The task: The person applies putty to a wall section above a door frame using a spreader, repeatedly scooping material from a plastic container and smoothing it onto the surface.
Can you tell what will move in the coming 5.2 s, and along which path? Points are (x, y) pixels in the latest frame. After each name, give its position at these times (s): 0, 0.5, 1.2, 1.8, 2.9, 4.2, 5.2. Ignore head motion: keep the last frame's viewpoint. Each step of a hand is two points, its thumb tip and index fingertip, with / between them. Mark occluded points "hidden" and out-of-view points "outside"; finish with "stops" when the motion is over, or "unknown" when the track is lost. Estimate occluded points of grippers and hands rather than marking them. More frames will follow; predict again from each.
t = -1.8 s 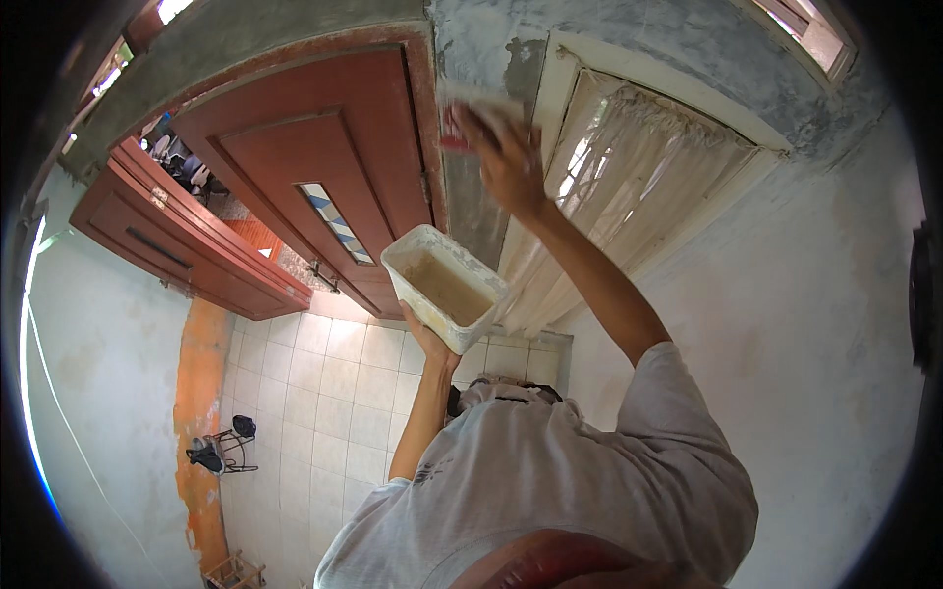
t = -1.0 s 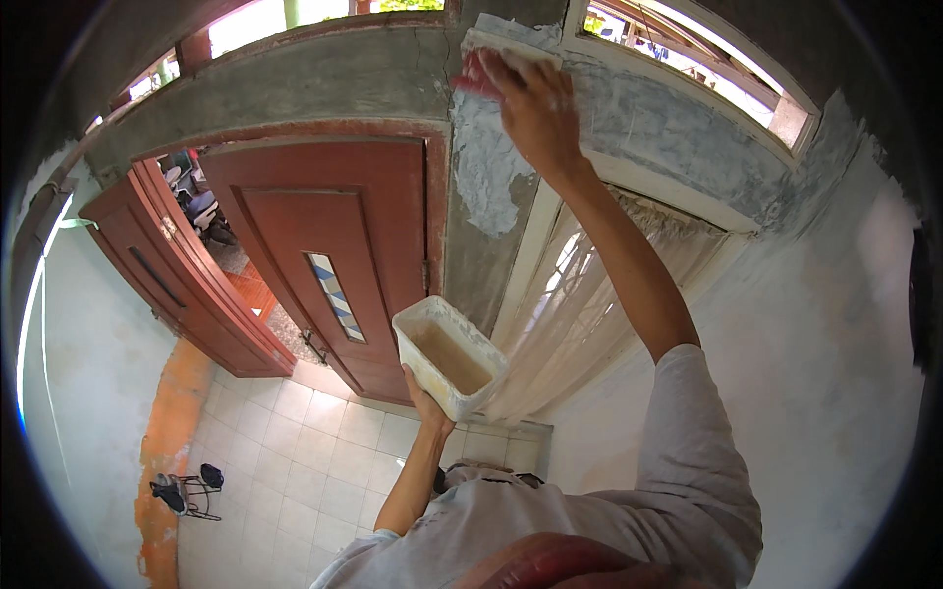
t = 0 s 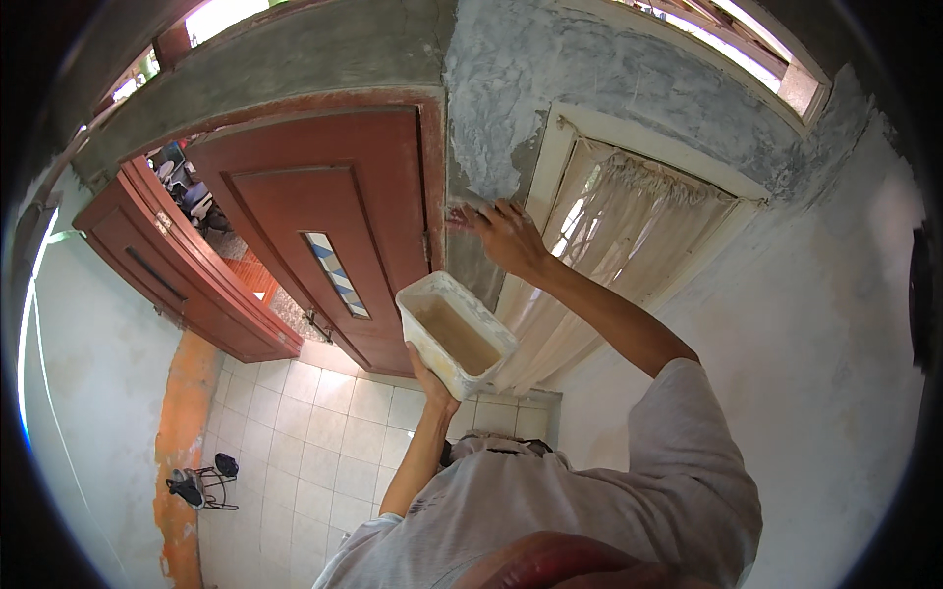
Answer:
white plastic putty container: (455, 333) (459, 331) (470, 321) (469, 323) (568, 379) (575, 375) (589, 375)
red putty spreader: (474, 215) (482, 140) (479, 33) (481, 76) (605, 369) (604, 369) (608, 378)
left hand: (410, 345)/(439, 327) (413, 341)/(443, 321) (420, 334)/(453, 313) (422, 333)/(453, 312) (530, 349)/(565, 353) (536, 351)/(566, 346) (546, 349)/(586, 353)
right hand: (485, 225)/(466, 198) (496, 154)/(471, 125) (502, 51)/(472, 22) (508, 93)/(481, 67) (606, 383)/(609, 368) (599, 386)/(610, 358) (606, 394)/(610, 376)

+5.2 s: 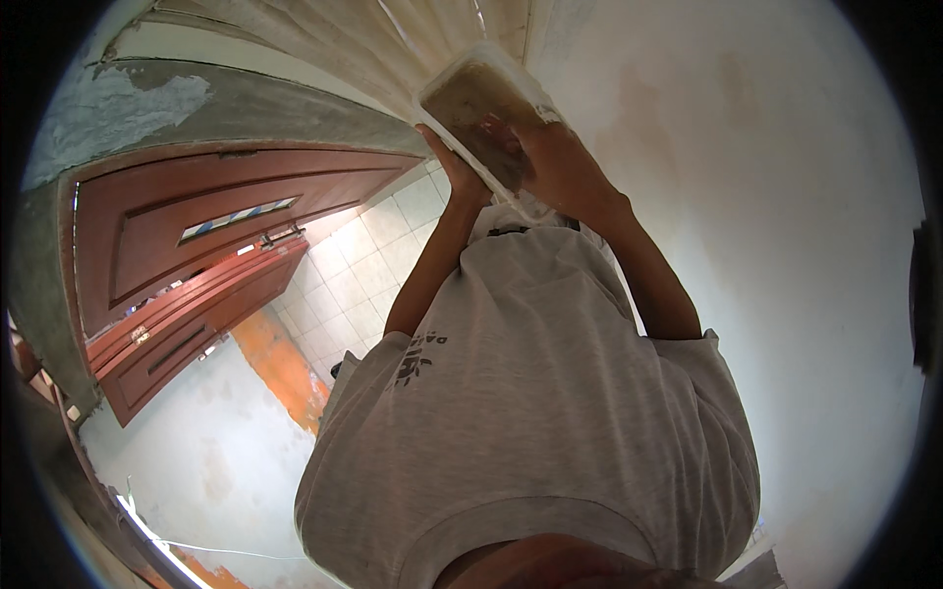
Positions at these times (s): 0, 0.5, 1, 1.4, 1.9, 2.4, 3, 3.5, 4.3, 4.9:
white plastic putty container: (492, 128) (486, 111) (518, 104) (439, 115) (349, 197) (351, 225) (348, 225) (344, 229) (337, 227) (337, 241)
red putty spreader: (501, 135) (577, 107) (543, 115) (509, 110) (313, 148) (214, 81) (238, 95) (263, 93) (190, 92) (239, 82)
left hand: (417, 133)/(468, 106) (424, 118)/(471, 91) (441, 104)/(498, 81) (379, 137)/(426, 96) (320, 241)/(330, 198) (328, 270)/(335, 229) (322, 269)/(332, 225) (323, 273)/(329, 231) (312, 265)/(320, 224) (315, 280)/(318, 238)
right hand: (510, 159)/(502, 131) (604, 98)/(591, 95) (573, 130)/(572, 116) (541, 115)/(538, 97) (323, 142)/(317, 135) (232, 72)/(219, 80) (251, 78)/(240, 84) (273, 93)/(267, 95) (199, 80)/(190, 84) (235, 76)/(224, 80)

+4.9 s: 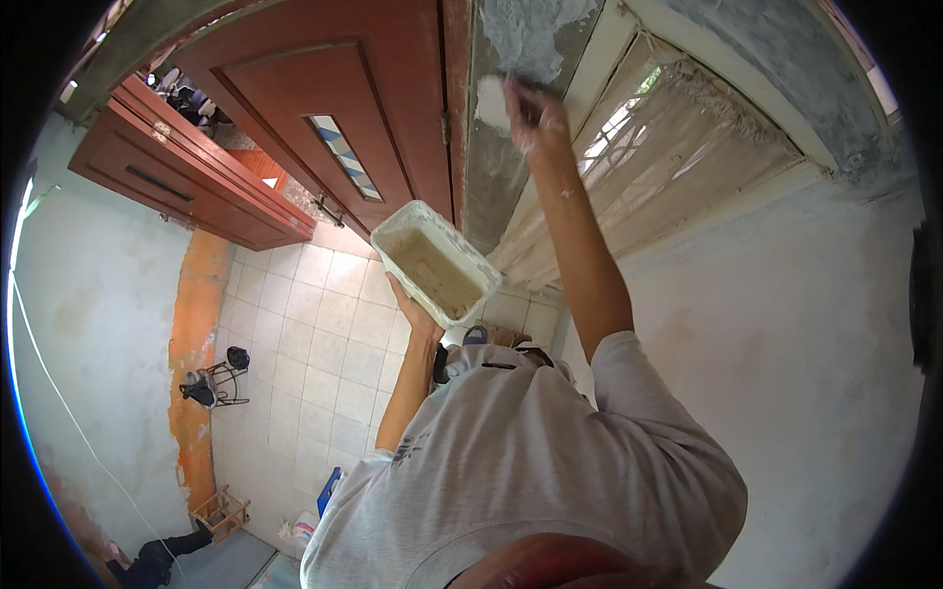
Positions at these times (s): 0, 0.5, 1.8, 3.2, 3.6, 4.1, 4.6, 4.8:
white plastic putty container: (435, 265) (435, 262) (441, 269) (461, 247) (495, 264) (512, 274) (506, 275) (489, 276)
red putty spreader: (526, 97) (498, 157) (530, 174) (545, 178) (524, 259) (525, 274) (558, 277) (541, 287)
left hand: (389, 273)/(418, 247) (388, 273)/(416, 249) (392, 278)/(419, 253) (414, 255)/(441, 232) (445, 253)/(471, 232) (458, 260)/(503, 252) (472, 250)/(506, 253) (463, 249)/(491, 254)
right hand: (531, 92)/(520, 82) (509, 141)/(499, 137) (541, 182)/(544, 171) (558, 179)/(552, 168) (530, 273)/(528, 261) (534, 284)/(527, 269) (572, 278)/(569, 271) (550, 293)/(556, 281)

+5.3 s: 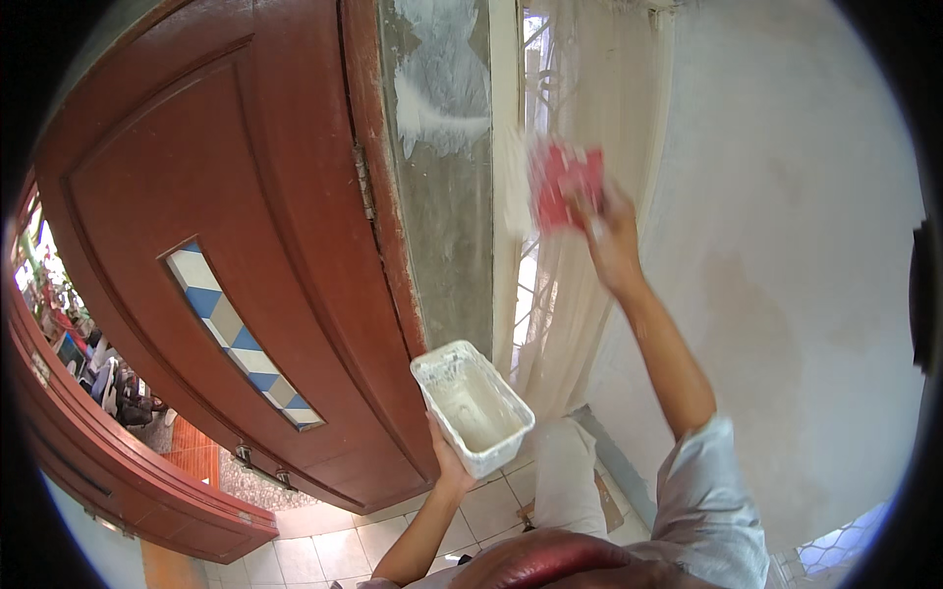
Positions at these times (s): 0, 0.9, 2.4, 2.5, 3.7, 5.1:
white plastic putty container: (471, 406) (459, 433) (424, 473) (421, 474) (440, 461) hidden
red putty spreader: (557, 186) hidden (474, 260) (469, 233) (466, 356) (468, 322)
left hand: (431, 413)/(469, 395) (415, 446)/(442, 423) (386, 491)/(407, 463) (386, 491)/(407, 463) (407, 478)/(425, 456) unknown
right hand: (569, 191)/(568, 172) (492, 41)/(456, 11) (489, 289)/(466, 252) (490, 260)/(466, 222) (479, 373)/(459, 352) (485, 346)/(469, 311)

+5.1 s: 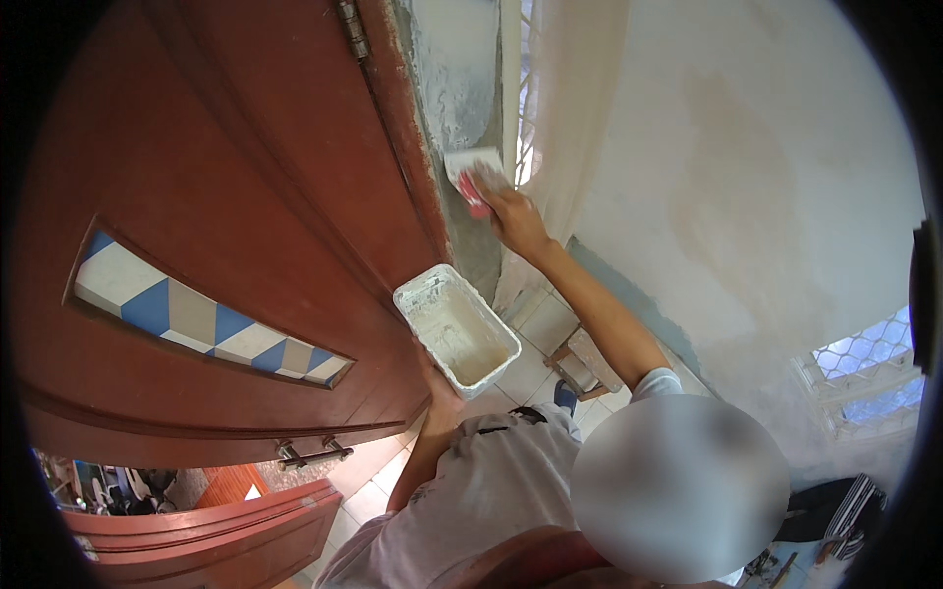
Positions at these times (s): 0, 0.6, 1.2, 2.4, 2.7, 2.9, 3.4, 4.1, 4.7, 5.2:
white plastic putty container: hidden (458, 321) (464, 312) (460, 323) (454, 333) (452, 335) (461, 333) (468, 328) (476, 325) (491, 323)
red putty spreader: (474, 178) (472, 131) (440, 76) (437, 10) (472, 167) (492, 27) (480, 137) (469, 136) (448, 45) (481, 8)
right hand: (500, 200)/(477, 164) (493, 157)/(463, 118) (468, 101)/(429, 60) (478, 36)/outside (504, 198)/(465, 162) (524, 60)/(486, 8) (507, 155)/(475, 128) (498, 161)/(468, 117) (474, 73)/(446, 31) outside

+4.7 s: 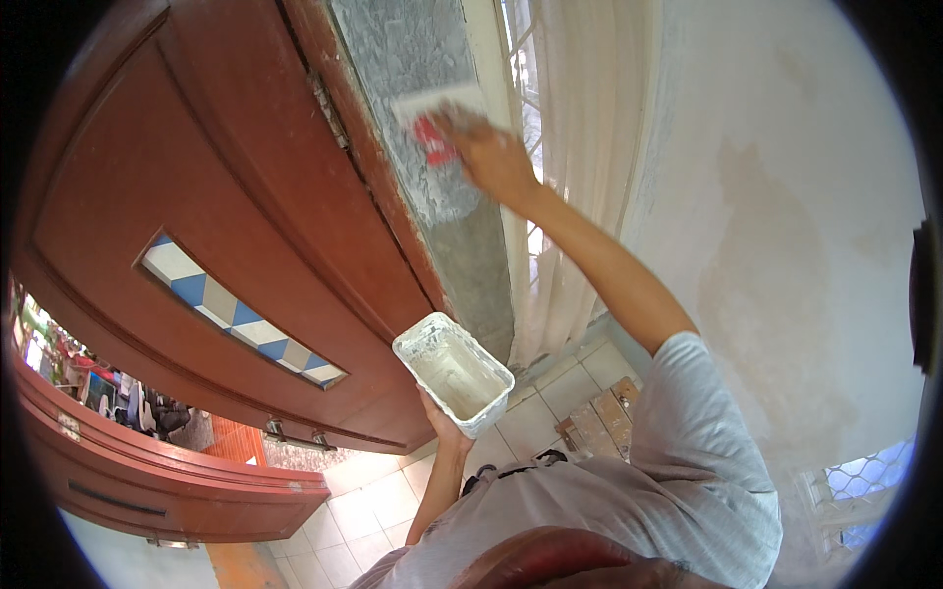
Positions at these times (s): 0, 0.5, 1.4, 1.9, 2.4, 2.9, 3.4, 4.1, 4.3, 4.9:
white plastic putty container: (452, 373) (466, 374) (445, 376) (434, 377) (436, 373) (433, 374) (440, 373) (442, 383) (440, 387) (427, 381)
red putty spreader: (438, 125) (462, 91) (515, 27) (536, 42) (503, 49) (475, 66) (446, 84) (462, 215) (428, 14) (489, 273)
left hand: (420, 383)/(447, 357) (431, 386)/(455, 360) (414, 389)/(437, 363) (404, 388)/(428, 364) (405, 383)/(429, 359) (399, 386)/(424, 359) (401, 383)/(430, 355) (401, 394)/(429, 371) (397, 394)/(427, 371) (388, 388)/(417, 369)
right hand: (464, 150)/(432, 114) outside (510, 13)/outside (525, 46)/(520, 25) (499, 49)/(506, 18) outside (490, 95)/(462, 77) (501, 233)/(457, 215) (479, 39)/(426, 8) (519, 294)/(488, 270)

